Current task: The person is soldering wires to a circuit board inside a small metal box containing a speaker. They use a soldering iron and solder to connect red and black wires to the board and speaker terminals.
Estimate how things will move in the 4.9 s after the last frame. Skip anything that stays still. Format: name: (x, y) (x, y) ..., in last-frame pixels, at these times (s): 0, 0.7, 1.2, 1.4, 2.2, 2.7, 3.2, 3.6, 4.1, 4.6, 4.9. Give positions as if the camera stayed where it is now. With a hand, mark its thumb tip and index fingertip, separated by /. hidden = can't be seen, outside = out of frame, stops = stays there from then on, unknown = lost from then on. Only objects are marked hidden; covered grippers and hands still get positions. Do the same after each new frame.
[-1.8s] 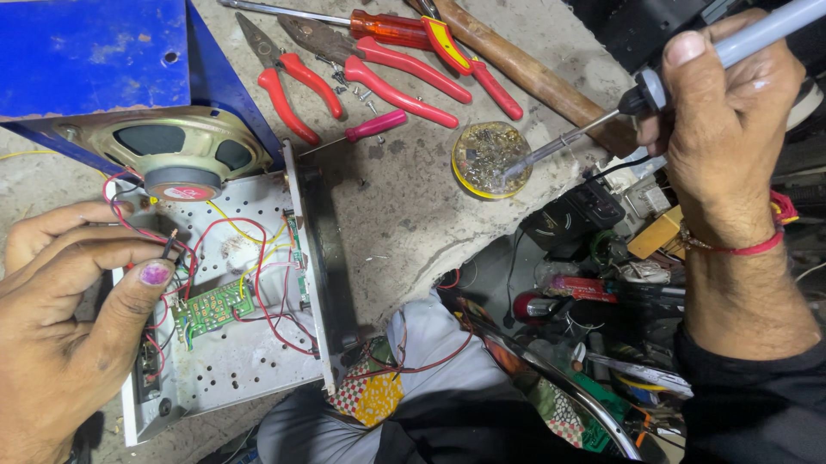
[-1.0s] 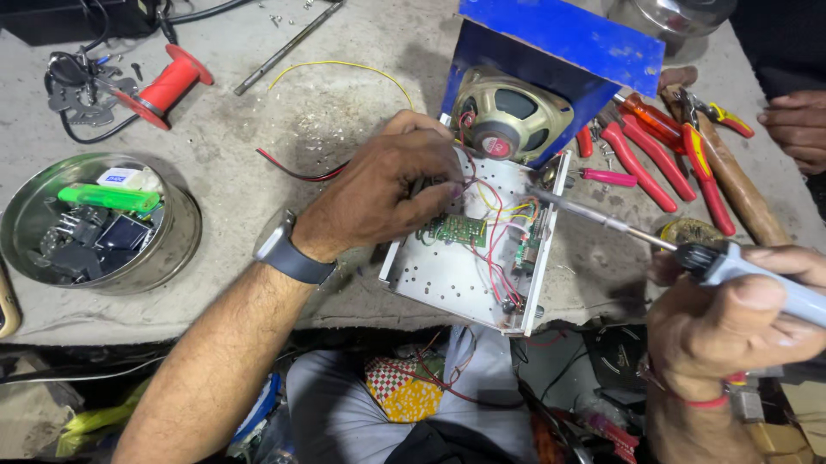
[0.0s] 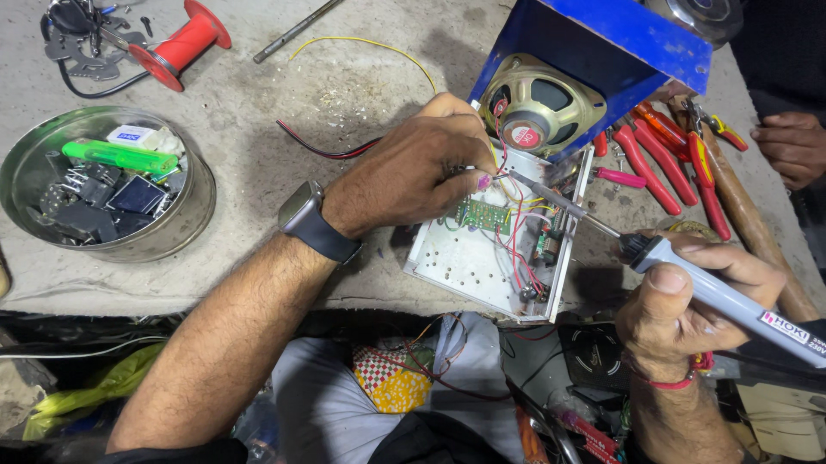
grey soldering iron: (648, 253) (655, 254) (650, 256) (648, 259) (741, 288) (676, 339) (637, 311) (672, 306) (704, 291) (695, 298) (691, 296)
white metal chassis with circuit board: (498, 228) (498, 228) (498, 228) (498, 228) (498, 228) (498, 228) (498, 228) (512, 229) (530, 238) stops
small black connector with red and black wires: (496, 174) (497, 176) (496, 176) (495, 176) (488, 177) (480, 181) (470, 181) (478, 190) (494, 207) (504, 207) (503, 198)
left hand: (481, 187)/(486, 174) (479, 188)/(486, 178) (479, 189)/(485, 178) (479, 187)/(485, 177) (473, 188)/(482, 175) (462, 188)/(481, 177) (452, 187)/(476, 176) (461, 192)/(484, 185) (481, 209)/(504, 201) (486, 212)/(502, 204) (491, 198)/(503, 190)
right hand: (670, 266)/(706, 260) (679, 271)/(713, 261) (672, 268)/(710, 264) (673, 271)/(709, 266) (785, 330)/(721, 296) (682, 390)/(733, 356) (594, 352)/(670, 339) (562, 303)/(660, 308) (595, 304)/(616, 283) (614, 332)/(711, 316) (607, 326)/(648, 283)

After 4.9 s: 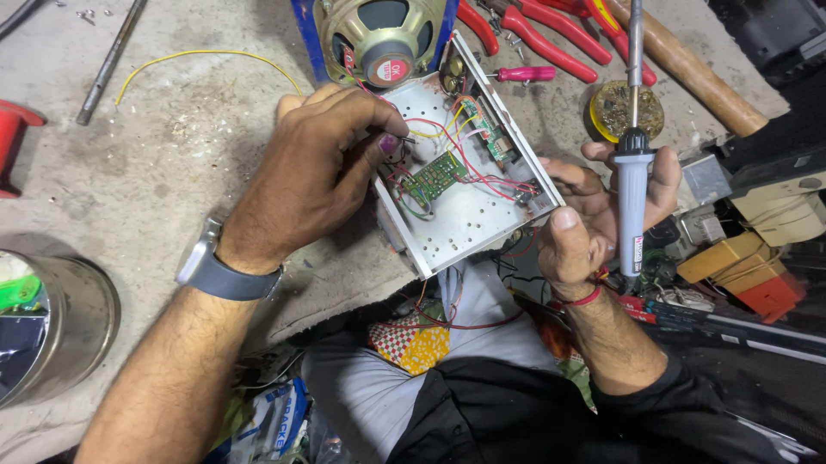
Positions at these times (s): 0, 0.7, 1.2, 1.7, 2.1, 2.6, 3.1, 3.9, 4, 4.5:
grey soldering iron: (632, 150) (623, 154) (615, 156) (608, 159) (607, 162) (610, 161) (618, 163) stops
small black connector with red and black wires: (401, 139) (388, 125) (378, 127) (375, 127) (375, 129) (380, 130) (386, 133) (391, 144) (394, 144) (382, 132)
left hand: (390, 144)/(397, 131) (383, 130)/(390, 115) (374, 137)/(380, 122) (369, 130)/(376, 121) (373, 133)/(377, 120) (375, 138)/(385, 119) (380, 140)/(386, 123) (386, 151)/(394, 135) (388, 151)/(394, 135) (378, 136)/(383, 124)
right hand: (564, 215)/(590, 154) (549, 211)/(551, 166) (542, 206)/(559, 162) (539, 202)/(633, 173) (538, 203)/(632, 176) (543, 200)/(637, 171) (570, 208)/(651, 169) (574, 202)/(653, 168) stops

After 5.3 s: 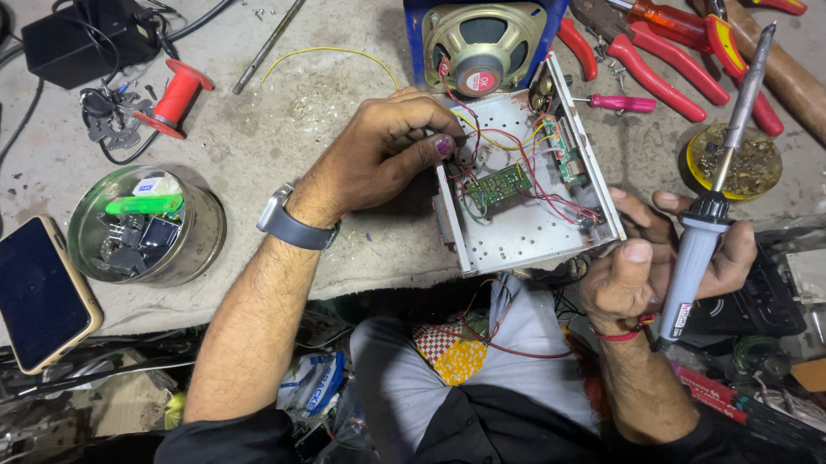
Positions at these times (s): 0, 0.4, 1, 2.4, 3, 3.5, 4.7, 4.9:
grey soldering iron: (707, 213) (711, 213) (706, 218) (693, 219) (688, 216) (720, 209) (558, 133) (552, 135)
left hand: (451, 145)/(454, 138) (454, 150)/(460, 143) (452, 154)/(457, 143) (447, 138)/(458, 120) (449, 128)/(459, 115) (450, 135)/(463, 125) (436, 121)/(449, 122) (433, 121)/(451, 121)
right hand: (642, 240)/(752, 226) (647, 240)/(755, 227) (650, 248)/(752, 233) (638, 245)/(736, 235) (636, 240)/(726, 231) (657, 241)/(757, 223) (586, 118)/(626, 123) (581, 124)/(620, 126)

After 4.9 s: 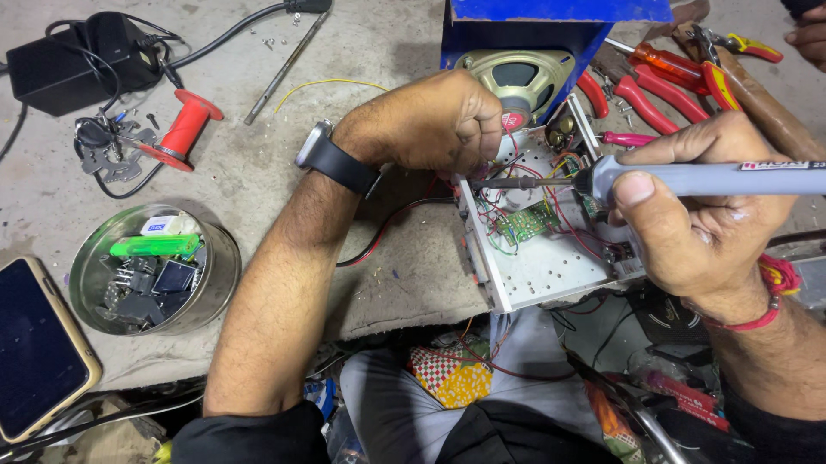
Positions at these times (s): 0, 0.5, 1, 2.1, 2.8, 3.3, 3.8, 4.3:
grey soldering iron: (599, 182) (597, 185) (592, 191) (806, 233) (626, 201) (616, 200) (631, 204) (710, 216)
right hand: (634, 175)/(664, 176) (629, 176)/(659, 173) (625, 183)/(653, 182) (791, 284)/(770, 256) (665, 203)/(664, 189) (654, 200)/(655, 190) (676, 212)/(668, 200) (765, 238)/(740, 213)

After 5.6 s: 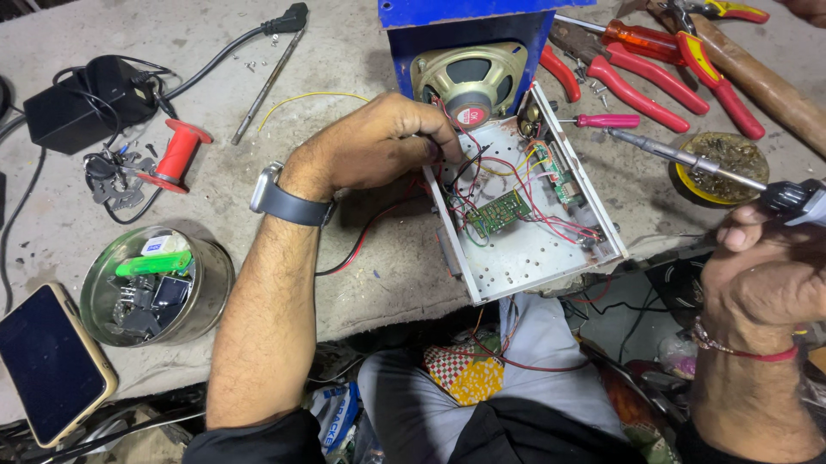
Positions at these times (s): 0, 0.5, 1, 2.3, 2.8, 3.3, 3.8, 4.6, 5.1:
grey soldering iron: (794, 200) (808, 208) (823, 208) outside (700, 263) (663, 265) (660, 265) (647, 276) (641, 278)
small black connector with red and black wires: (454, 162) (476, 164) (476, 192) (485, 206) (487, 202) (490, 204) (490, 207) stops
left hand: (441, 153)/(451, 158) (473, 176)/(462, 155) (454, 193)/(468, 184) (451, 195)/(467, 199) (455, 199)/(471, 204) (452, 198)/(467, 201) (453, 198)/(460, 198) (456, 202)/(457, 198) (458, 208)/(461, 201)
right hand: outside/(764, 231) outside/(788, 237) outside/(802, 246) outside/(807, 251) (749, 295)/(744, 261) (708, 284)/(717, 265) (702, 285)/(709, 262) (677, 309)/(682, 278) (672, 308)/(681, 276)

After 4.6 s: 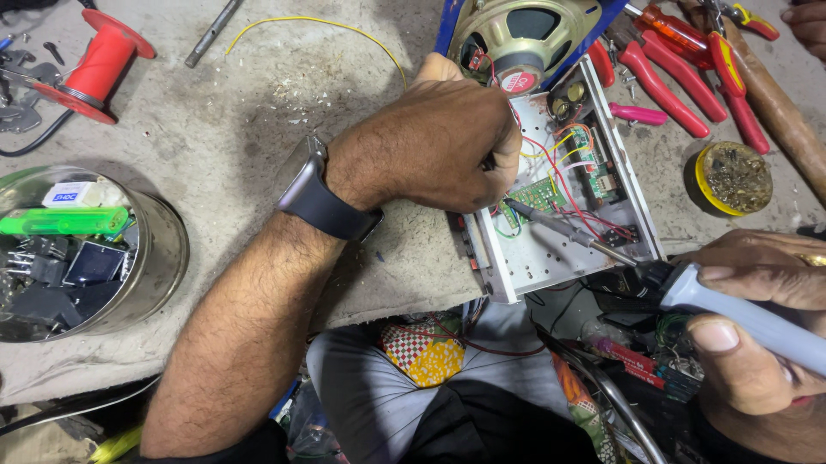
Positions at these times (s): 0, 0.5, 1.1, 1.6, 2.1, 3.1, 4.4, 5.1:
grey soldering iron: (671, 284) (664, 285) (717, 283) (753, 278) (786, 261) (684, 315) (748, 166) (645, 142)
white metal chassis with circuit board: (552, 191) (552, 191) (552, 191) (552, 191) (552, 191) (525, 213) (475, 207) (468, 213)
small black connector with red and black wires: (499, 193) (499, 196) (500, 193) (499, 195) (493, 193) (434, 152) stops
left hand: (481, 182)/(481, 178) (481, 189)/(486, 182) (482, 186)/(487, 179) (484, 189)/(488, 181) (498, 188)/(490, 183) (462, 296)/(436, 242) (405, 212)/(402, 186) (395, 213)/(390, 196)
right hand: (704, 321)/(706, 289) (699, 320)/(702, 287) (755, 343)/(751, 294) (797, 322)/(768, 290) (809, 309)/(761, 265) (669, 385)/(707, 317) (758, 235)/(718, 221) (690, 141)/(663, 142)

